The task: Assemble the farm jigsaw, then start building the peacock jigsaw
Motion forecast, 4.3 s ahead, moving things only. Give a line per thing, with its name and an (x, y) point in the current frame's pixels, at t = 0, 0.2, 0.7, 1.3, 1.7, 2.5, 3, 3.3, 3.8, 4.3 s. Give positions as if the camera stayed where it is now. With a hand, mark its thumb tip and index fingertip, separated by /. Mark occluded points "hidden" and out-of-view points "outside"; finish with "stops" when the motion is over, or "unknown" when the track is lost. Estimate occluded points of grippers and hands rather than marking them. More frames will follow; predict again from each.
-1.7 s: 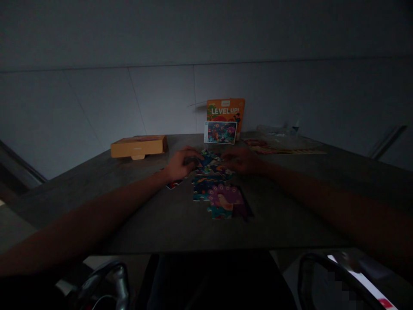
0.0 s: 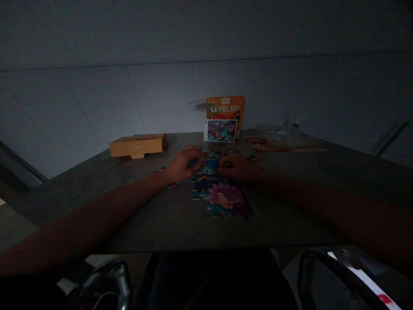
blue jigsaw piece: (211, 164) (211, 168) (213, 167) (212, 167) (212, 167) (212, 167) (212, 166) (219, 165) (224, 172) (224, 173)
left hand: (203, 163)/(206, 161) (206, 169)/(211, 164) (207, 169)/(212, 165) (206, 168)/(209, 164) (207, 168)/(208, 165) (206, 167)/(208, 164) (207, 168)/(209, 166) (211, 178)/(218, 163) (212, 185)/(218, 184) (212, 186)/(219, 185)
right hand: (218, 171)/(224, 173) (218, 174)/(222, 176) (220, 169)/(214, 164) (220, 170)/(215, 164) (220, 171)/(216, 165) (218, 172)/(217, 167) (217, 172)/(216, 168) (221, 168)/(225, 171) (227, 171)/(227, 173) (229, 175)/(234, 177)

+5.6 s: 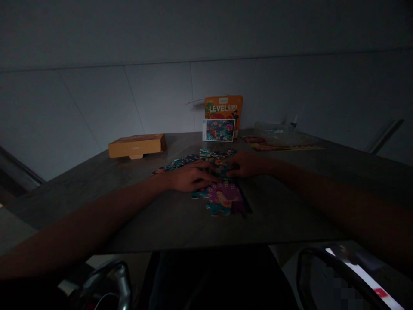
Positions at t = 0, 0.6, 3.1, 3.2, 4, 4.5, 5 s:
left hand: (210, 183)/(221, 184) (211, 183)/(222, 184) (203, 158)/(204, 161) (202, 163)/(206, 166) (201, 164)/(211, 166) (208, 159)/(211, 151) (212, 164)/(213, 153)

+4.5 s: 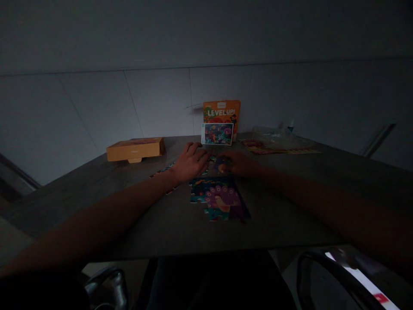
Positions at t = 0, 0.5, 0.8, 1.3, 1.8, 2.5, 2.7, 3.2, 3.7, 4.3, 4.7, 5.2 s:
navy jigsaw piece with orange figure: (222, 164) (218, 164) (218, 163) (216, 162) (214, 164) (212, 163) (216, 160) hidden hidden hidden hidden hidden
left hand: (207, 162)/(210, 155) (210, 168)/(211, 157) (212, 170)/(211, 157) (208, 165)/(212, 154) (207, 165)/(213, 154) (205, 163)/(211, 155) (202, 161)/(204, 158) (197, 158)/(199, 158) (207, 163)/(210, 150) (210, 166)/(207, 156) (210, 167)/(206, 158) (200, 159)/(194, 152)
right hand: (221, 167)/(216, 160) (218, 161)/(219, 167) (219, 159)/(219, 165) (216, 167)/(218, 162) (217, 168)/(221, 166) (220, 163)/(220, 164) (226, 156)/(225, 155) (221, 165)/(219, 161) (218, 165)/(218, 158) (216, 166)/(216, 161) (217, 165)/(214, 160) (218, 171)/(215, 162)

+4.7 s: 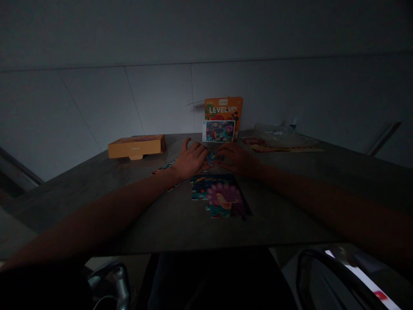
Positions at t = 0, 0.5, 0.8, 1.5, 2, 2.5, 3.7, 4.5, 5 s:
teal jigsaw piece with pink flower: hidden hidden hidden hidden hidden (230, 155) (230, 155) (216, 157) (214, 159)
left hand: (211, 164)/(208, 155) (201, 157)/(195, 149) (200, 156)/(195, 149) (196, 157)/(195, 146) (203, 162)/(205, 154) (202, 161)/(204, 153) (201, 160)/(203, 154) (214, 167)/(213, 150) (211, 166)/(210, 152)
right hand: (218, 163)/(215, 157) (219, 168)/(216, 160) (220, 169)/(216, 160) (224, 162)/(221, 161) (224, 165)/(220, 161) (233, 159)/(228, 154) (231, 162)/(228, 151) (218, 155)/(222, 160) (216, 157)/(224, 166)

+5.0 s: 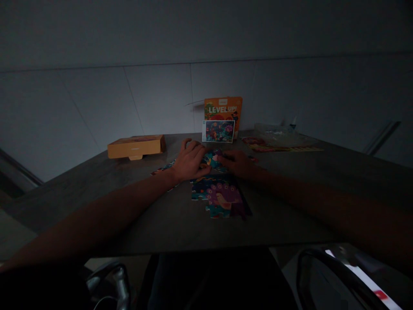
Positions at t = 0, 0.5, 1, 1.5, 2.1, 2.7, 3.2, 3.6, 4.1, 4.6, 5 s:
teal jigsaw piece with pink flower: (214, 159) (215, 161) (214, 160) (214, 160) (215, 160) (217, 157) (216, 157) (230, 148) (222, 155) (223, 152) (225, 152)
right hand: (215, 157)/(224, 166) (216, 155)/(223, 166) (216, 158)/(225, 167) (215, 160)/(221, 165) (216, 160)/(223, 163) (219, 154)/(220, 159) (215, 155)/(222, 157) (229, 143)/(235, 146) (222, 151)/(228, 152) (223, 149)/(229, 151) (225, 148)/(231, 150)

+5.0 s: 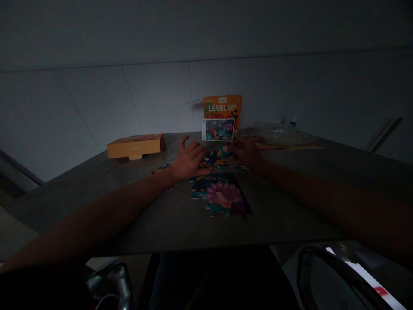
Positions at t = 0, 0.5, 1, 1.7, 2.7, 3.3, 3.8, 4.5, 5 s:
light turquoise jigsaw piece: hidden hidden hidden hidden hidden (205, 152) (204, 151) (210, 144) (210, 155)
left hand: (212, 166)/(210, 154) (213, 167)/(210, 155) (211, 165)/(209, 154) (212, 166)/(210, 154) (213, 165)/(214, 151) (198, 157)/(195, 159) (197, 157)/(195, 159) (211, 145)/(212, 149) (211, 164)/(211, 158)
right hand: (225, 147)/(231, 149) (224, 148)/(231, 150) (224, 147)/(229, 149) (224, 149)/(227, 150) (219, 156)/(217, 156) (232, 157)/(233, 151) (204, 158)/(202, 151) (214, 145)/(214, 145) (215, 158)/(210, 147)

